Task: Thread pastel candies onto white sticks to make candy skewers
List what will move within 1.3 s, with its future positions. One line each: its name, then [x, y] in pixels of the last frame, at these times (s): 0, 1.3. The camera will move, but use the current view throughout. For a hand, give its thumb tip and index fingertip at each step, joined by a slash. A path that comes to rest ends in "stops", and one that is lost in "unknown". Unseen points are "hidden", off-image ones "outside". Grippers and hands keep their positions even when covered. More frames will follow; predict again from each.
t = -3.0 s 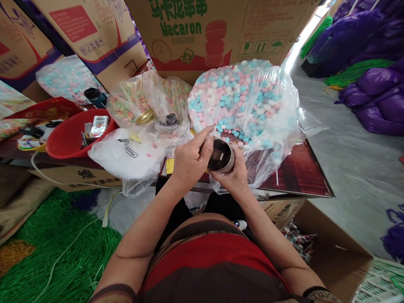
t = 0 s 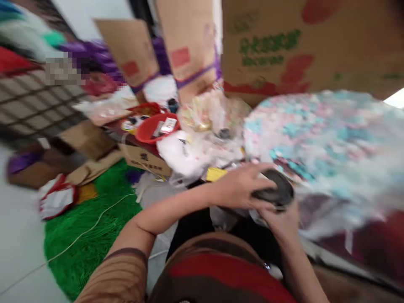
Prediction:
steel mug with handle: [273, 199] outside
dark round lid with white tab: [275, 189] [267, 181]
left hand: [275, 209]/[275, 192] [263, 178]/[260, 175]
right hand: [255, 202]/[276, 182] outside

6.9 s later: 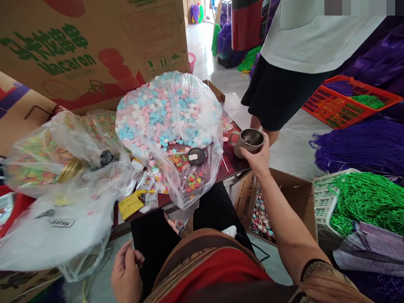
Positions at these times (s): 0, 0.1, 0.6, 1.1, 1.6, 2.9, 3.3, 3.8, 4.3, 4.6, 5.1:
steel mug with handle: [249, 143] [255, 144] [202, 187] [179, 204] [181, 200] [181, 198] [178, 202] [175, 200] [173, 209] stops
dark round lid with white tab: [197, 157] [197, 157] [197, 157] [197, 157] [197, 157] [197, 157] [196, 158] [196, 157] [182, 201] stops
left hand: [135, 243]/[134, 240] [141, 236]/[141, 231] [174, 203]/[175, 186] [164, 217]/[164, 227] [165, 213]/[168, 220] [169, 216]/[173, 225] [167, 224]/[171, 230] [166, 223]/[170, 229] [167, 224]/[172, 228] [165, 226]/[170, 230] [164, 225]/[168, 230]
right hand: [240, 148]/[261, 130] [244, 149]/[266, 130] [201, 204]/[202, 165] [190, 227]/[185, 180] [248, 171]/[244, 152] [220, 157]/[219, 144] [195, 168]/[189, 150] [194, 170]/[187, 149] [183, 217]/[162, 196] [183, 218]/[160, 199] [162, 243]/[152, 205]

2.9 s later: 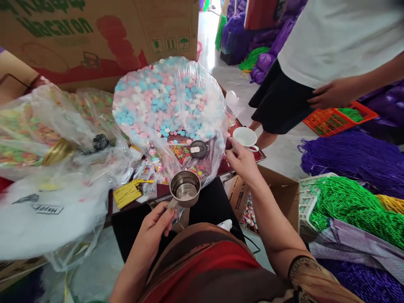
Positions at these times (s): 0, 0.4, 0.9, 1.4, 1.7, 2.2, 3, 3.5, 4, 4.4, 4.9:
steel mug with handle: [185, 189] [181, 192] [178, 190] [178, 199] [175, 202] [178, 202] [182, 200] [160, 211] outside outside outside
dark round lid with white tab: [198, 149] [198, 151] [199, 149] [186, 191] [184, 193] [184, 192] [183, 192] [164, 196] outside outside hidden
left hand: [173, 206]/[175, 214] [170, 213]/[173, 219] [169, 212]/[172, 218] [171, 213]/[175, 217] [169, 216]/[173, 219] [167, 215]/[170, 219] [169, 213]/[171, 218] [133, 228]/[149, 229] outside outside outside
right hand: [225, 151]/[224, 138] [196, 160]/[192, 141] [197, 161]/[191, 140] [188, 207]/[167, 185] [188, 208]/[165, 188] [166, 232]/[156, 194] [200, 196]/[187, 179] [191, 174]/[190, 167] [154, 178]/[155, 173] [70, 223]/[58, 224] [16, 242]/[18, 228]

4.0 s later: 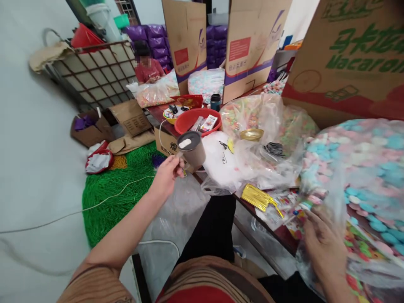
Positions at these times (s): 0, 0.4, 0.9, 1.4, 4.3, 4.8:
steel mug with handle: [193, 151] [157, 134] [144, 127] [145, 123] hidden hidden
dark round lid with white tab: [189, 141] [154, 128] [142, 122] [142, 118] hidden hidden
left hand: [182, 156]/[180, 162] [153, 139]/[155, 141] [142, 129]/[144, 131] [144, 124]/[145, 126] unknown
right hand: [306, 218]/[302, 211] [241, 175]/[235, 168] [206, 151]/[209, 145] [212, 150]/[213, 146] [233, 192]/[225, 184] unknown

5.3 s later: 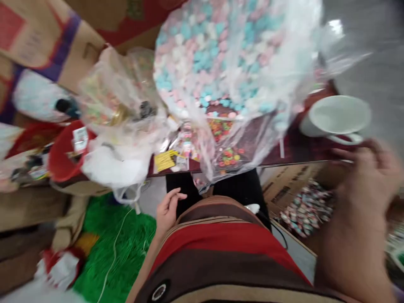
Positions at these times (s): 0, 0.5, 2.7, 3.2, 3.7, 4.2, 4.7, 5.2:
white ceramic mug: [335, 118] [342, 116] [364, 134] stops
wrapped candy skewer: [186, 140] [186, 140] [186, 140] [186, 140] [191, 138] [177, 133] [170, 140] [170, 143]
left hand: [179, 193]/[183, 188] [191, 182]/[194, 179] [186, 178]/[190, 175] [186, 178]/[192, 178] [189, 144]/[187, 136] [182, 136]/[173, 125] [183, 158]/[191, 162] [170, 162]/[184, 161]
right hand: [360, 146]/[356, 137] [349, 132]/[336, 146] unknown

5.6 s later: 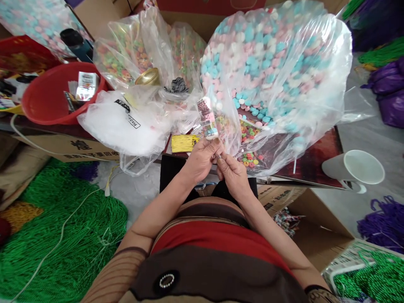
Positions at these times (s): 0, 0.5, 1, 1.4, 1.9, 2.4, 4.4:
wrapped candy skewer: [208, 120] [247, 157] [241, 152] [179, 123] [184, 120] [192, 121] [217, 123]
gold twist tie: hidden hidden hidden hidden [207, 143] [225, 128] [211, 141]
left hand: [226, 136]/[218, 147] [240, 180]/[241, 189] [232, 164]/[230, 174] [187, 135]/[187, 144] [186, 133]/[187, 138] [196, 134]/[196, 140] [210, 139]/[211, 141]
right hand: [216, 157]/[213, 166] [261, 164]/[237, 148] [224, 159]/[225, 147] [202, 143]/[201, 144] [215, 141]/[215, 142] [228, 133]/[229, 137] [212, 143]/[210, 145]

